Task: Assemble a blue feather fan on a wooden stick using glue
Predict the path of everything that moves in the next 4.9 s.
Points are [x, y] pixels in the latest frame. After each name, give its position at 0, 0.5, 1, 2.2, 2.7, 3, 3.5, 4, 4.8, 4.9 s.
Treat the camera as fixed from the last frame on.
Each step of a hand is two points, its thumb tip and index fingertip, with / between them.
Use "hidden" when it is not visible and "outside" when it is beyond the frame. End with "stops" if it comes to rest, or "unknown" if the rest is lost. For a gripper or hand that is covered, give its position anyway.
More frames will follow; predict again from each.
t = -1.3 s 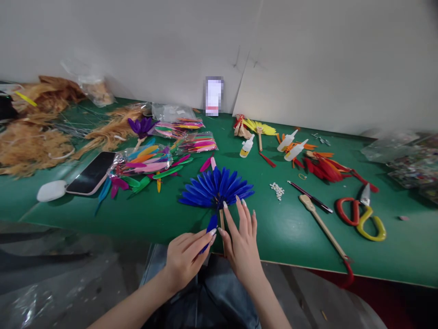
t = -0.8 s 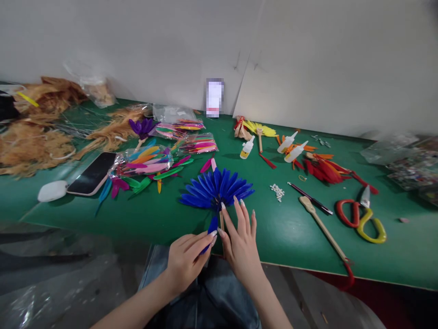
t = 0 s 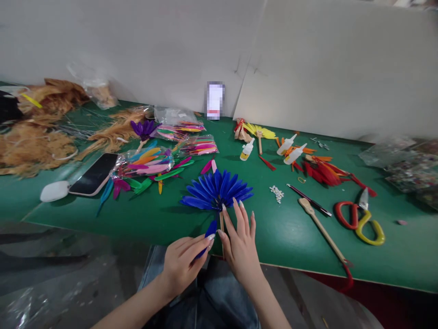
single blue feather: [210, 232] [206, 232] [173, 202] [256, 231] [238, 229] [234, 229] [235, 232] [237, 231] [229, 231] [229, 231]
left hand: [206, 246]/[213, 241] [202, 242]/[208, 239] [169, 205]/[168, 203] [184, 198]/[180, 199] [195, 189]/[188, 196] [195, 190]/[186, 195] [195, 190]/[185, 195] [218, 241]/[217, 210] [222, 243]/[219, 208] [223, 242]/[219, 207]
right hand: [221, 230]/[222, 209] [220, 231]/[222, 209] [230, 230]/[230, 207] [249, 230]/[236, 226] [234, 231]/[224, 214] [231, 230]/[220, 217] [234, 231]/[224, 231] [233, 233]/[225, 214] [227, 233]/[217, 224] [228, 234]/[218, 225]

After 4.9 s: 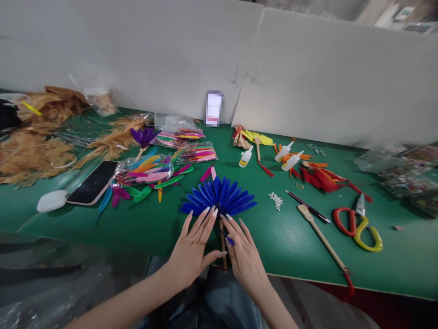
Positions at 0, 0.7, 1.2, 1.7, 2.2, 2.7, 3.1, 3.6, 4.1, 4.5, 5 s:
single blue feather: [230, 240] [226, 237] [226, 236] [225, 237] [225, 237] [224, 236] [222, 234] [222, 234] [221, 234] [222, 234] [251, 237]
left hand: [223, 252]/[220, 216] [223, 255]/[218, 219] [222, 252]/[217, 218] [188, 206]/[181, 207] [190, 199]/[183, 203] [191, 199]/[182, 202] [191, 198]/[180, 200] [211, 236]/[219, 214] [216, 241]/[221, 216] [216, 242]/[221, 216] [225, 248]/[226, 217]
right hand: [228, 243]/[218, 234] [226, 241]/[217, 234] [226, 239]/[220, 237] [228, 240]/[221, 240] [227, 239]/[220, 239] [227, 239]/[220, 238] [228, 238]/[219, 237] [228, 239]/[219, 235] [227, 239]/[218, 234] [228, 239]/[219, 236] [244, 238]/[239, 217]

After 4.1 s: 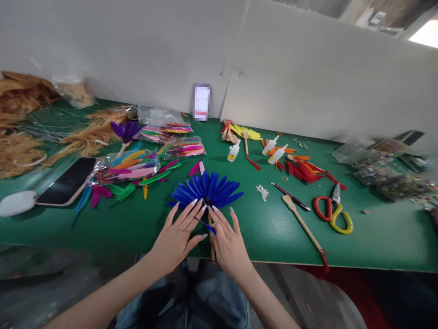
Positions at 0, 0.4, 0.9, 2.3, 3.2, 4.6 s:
single blue feather: [209, 228] [209, 228] [237, 229] [237, 227] [200, 235] [194, 223]
left hand: [204, 235]/[209, 211] [204, 236]/[209, 210] [213, 241]/[213, 211] [215, 237]/[215, 206] [200, 229]/[194, 246] [185, 226]/[187, 233]
right hand: [215, 232]/[206, 229] [216, 233]/[206, 230] [231, 231]/[226, 210] [231, 229]/[229, 208] [191, 246]/[187, 276] [206, 216]/[206, 224]

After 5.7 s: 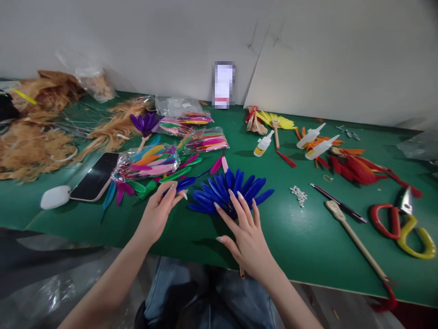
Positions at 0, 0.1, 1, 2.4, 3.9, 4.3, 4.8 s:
single blue feather: [186, 184] [191, 182] [203, 179] [201, 174] [194, 171] [208, 188] [187, 168]
left hand: [176, 188]/[180, 189] [182, 184]/[186, 185] [196, 179]/[199, 188] [196, 174]/[201, 179] [186, 171]/[188, 178] [201, 185]/[204, 190] [174, 172]/[184, 176]

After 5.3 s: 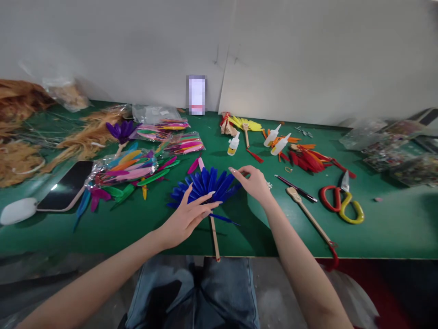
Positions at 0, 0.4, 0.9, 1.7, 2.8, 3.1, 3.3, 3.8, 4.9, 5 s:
single blue feather: [220, 218] [220, 215] [215, 205] [216, 226] [212, 224] [213, 223] [212, 224] stops
left hand: [207, 214]/[220, 212] [205, 213]/[217, 212] [198, 203]/[212, 199] [203, 223]/[214, 215] [200, 221]/[211, 209] [199, 219]/[211, 207] [200, 220]/[211, 208] [200, 220]/[212, 207] [195, 220]/[208, 208] [195, 220]/[208, 208]
right hand: [230, 170]/[235, 179] [230, 174]/[231, 178] [232, 176]/[234, 180] [235, 179]/[238, 185] [236, 175]/[234, 181] [227, 171]/[226, 175] [217, 170]/[217, 173] [217, 170]/[220, 174] [208, 166]/[208, 167] [202, 168]/[206, 170]

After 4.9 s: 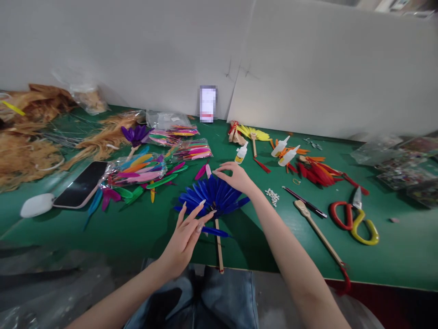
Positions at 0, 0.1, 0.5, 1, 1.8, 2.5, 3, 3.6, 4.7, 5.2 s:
single blue feather: [215, 232] [215, 232] [215, 233] [214, 232] [218, 235] [220, 236] [221, 237] hidden [163, 189] [176, 179]
left hand: [201, 227]/[215, 216] [202, 227]/[214, 215] [201, 227]/[214, 215] [201, 226]/[214, 214] [206, 229]/[217, 213] [209, 228]/[220, 211] [211, 229]/[222, 212] unknown
right hand: [215, 173]/[215, 174] [210, 175]/[213, 177] [213, 176]/[217, 180] [214, 173]/[215, 177] [216, 177]/[215, 180] [218, 178]/[217, 180] [219, 177]/[217, 180] [220, 177]/[220, 181] [227, 237]/[224, 213] [209, 233]/[208, 207]

